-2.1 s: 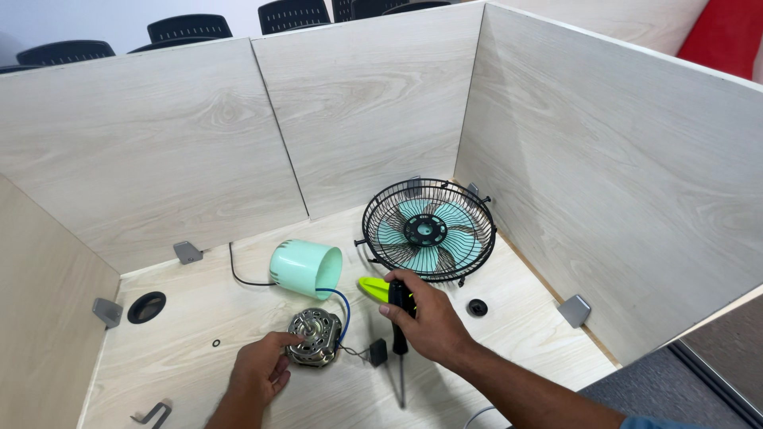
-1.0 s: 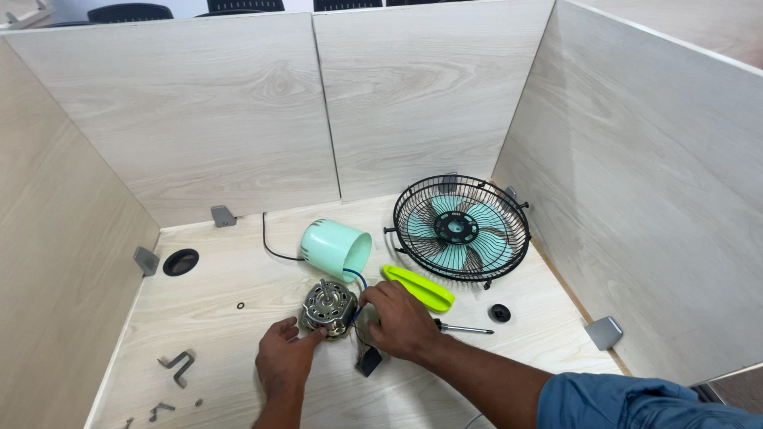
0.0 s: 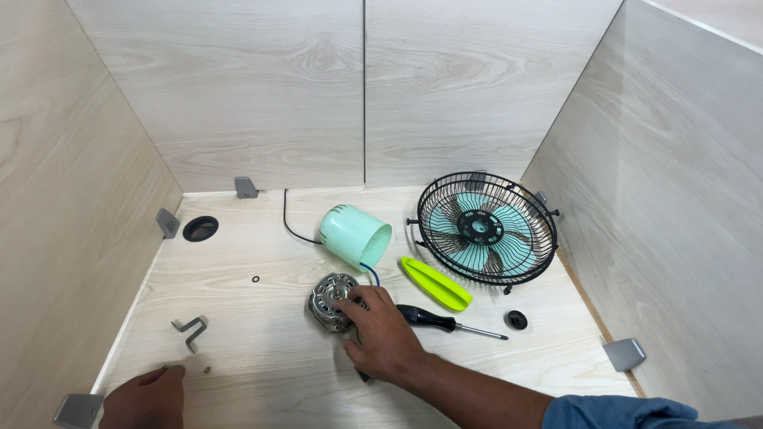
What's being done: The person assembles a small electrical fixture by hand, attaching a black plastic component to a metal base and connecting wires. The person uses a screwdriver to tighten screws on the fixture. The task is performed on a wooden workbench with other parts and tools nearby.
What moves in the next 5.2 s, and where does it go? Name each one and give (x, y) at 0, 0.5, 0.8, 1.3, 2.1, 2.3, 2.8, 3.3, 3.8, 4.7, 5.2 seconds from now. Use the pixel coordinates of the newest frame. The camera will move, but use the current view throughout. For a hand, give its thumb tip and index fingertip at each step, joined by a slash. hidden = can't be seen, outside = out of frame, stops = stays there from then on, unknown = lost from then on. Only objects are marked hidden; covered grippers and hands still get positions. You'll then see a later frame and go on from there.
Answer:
left hand: (180, 372)/(166, 378) (198, 356)/(189, 363) (305, 330)/(306, 327) (319, 324)/(315, 321) (247, 366)/(238, 364) (224, 372)/(216, 371) (230, 359)/(225, 363) (311, 345)/(313, 348) (321, 343)/(321, 337) (325, 340)/(321, 336) (331, 304)/(325, 328)
right hand: (349, 346)/(339, 304) (351, 346)/(340, 311) (357, 344)/(345, 316) (361, 344)/(349, 318) (365, 344)/(355, 330) (365, 342)/(353, 330) stops

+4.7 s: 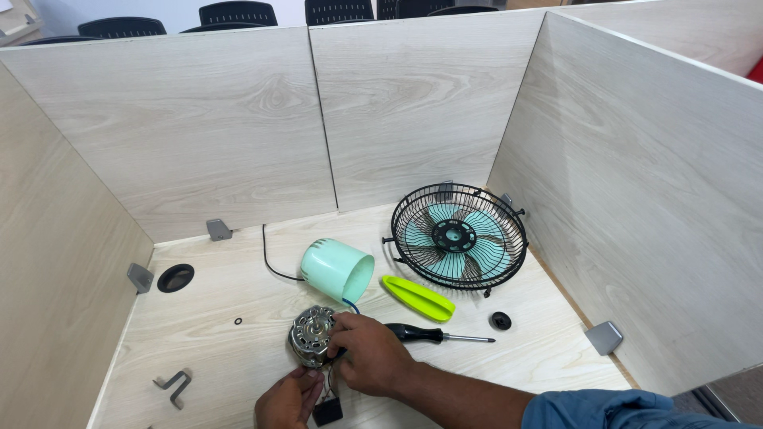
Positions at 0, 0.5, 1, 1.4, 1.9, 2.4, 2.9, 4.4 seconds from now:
black-handled screwdriver: (438, 336) (438, 336) (438, 336) (443, 339) (329, 303) (304, 310) (299, 315) (289, 326)
left hand: (311, 373)/(308, 369) (312, 336)/(309, 361) (313, 337)/(308, 358) (312, 337)/(305, 359) (311, 338)/(309, 356) (307, 339)/(310, 357) (309, 342)/(310, 356) (303, 345)/(309, 359)
right hand: (347, 362)/(336, 358) (346, 365)/(339, 362) (368, 341)/(359, 324) (404, 347)/(400, 335) (327, 312)/(312, 280) (305, 315)/(283, 280) (303, 324)/(275, 288) (281, 328)/(268, 302)

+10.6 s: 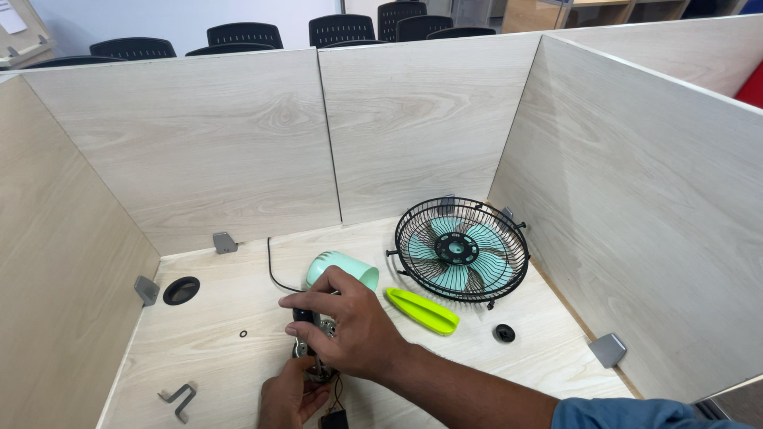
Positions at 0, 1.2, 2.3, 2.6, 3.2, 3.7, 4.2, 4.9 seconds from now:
right hand: (291, 337)/(286, 309) (300, 329)/(294, 294) (295, 339)/(284, 309) (299, 328)/(283, 299) (303, 331)/(284, 305) (295, 334)/(286, 311) (296, 339)/(283, 309) (297, 334)/(290, 307)

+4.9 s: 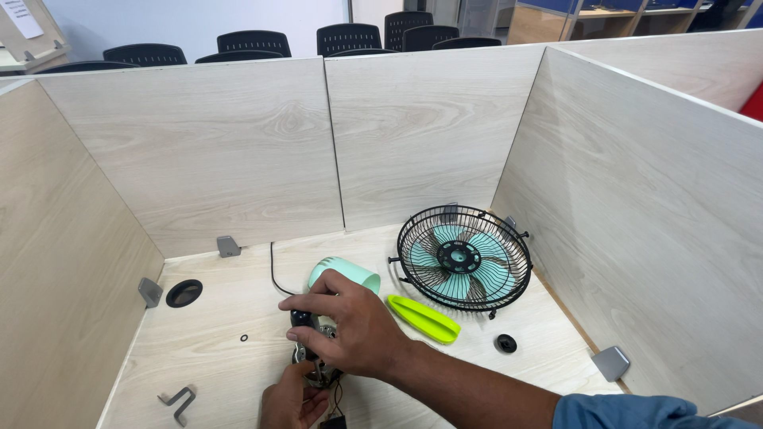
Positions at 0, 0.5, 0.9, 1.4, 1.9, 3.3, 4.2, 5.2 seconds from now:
black-handled screwdriver: (305, 328) (301, 328) (302, 328) (300, 328) (300, 332) (289, 337) (298, 328) (312, 331)
right hand: (296, 339)/(290, 311) (290, 338)/(281, 307) (294, 340)/(278, 310) (287, 339)/(271, 314) (287, 343)/(276, 320) (283, 351)/(263, 318) (288, 343)/(273, 310) (305, 345)/(285, 311)

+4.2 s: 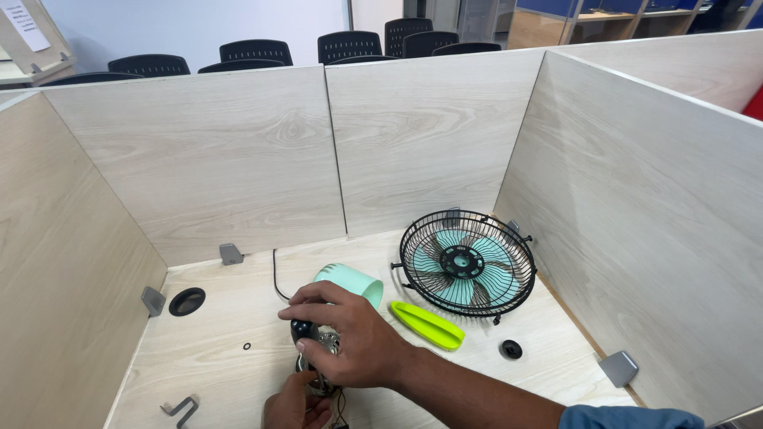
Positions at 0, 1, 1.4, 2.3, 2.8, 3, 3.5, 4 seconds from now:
black-handled screwdriver: (304, 337) (318, 341) (317, 345) (312, 347) (305, 350) (305, 351) (306, 351) (303, 359)
right hand: (294, 352)/(279, 319) (311, 355)/(291, 320) (316, 357)/(288, 324) (307, 360)/(295, 333) (300, 362)/(288, 336) (299, 364)/(285, 343) (299, 362)/(290, 342) (305, 372)/(279, 351)

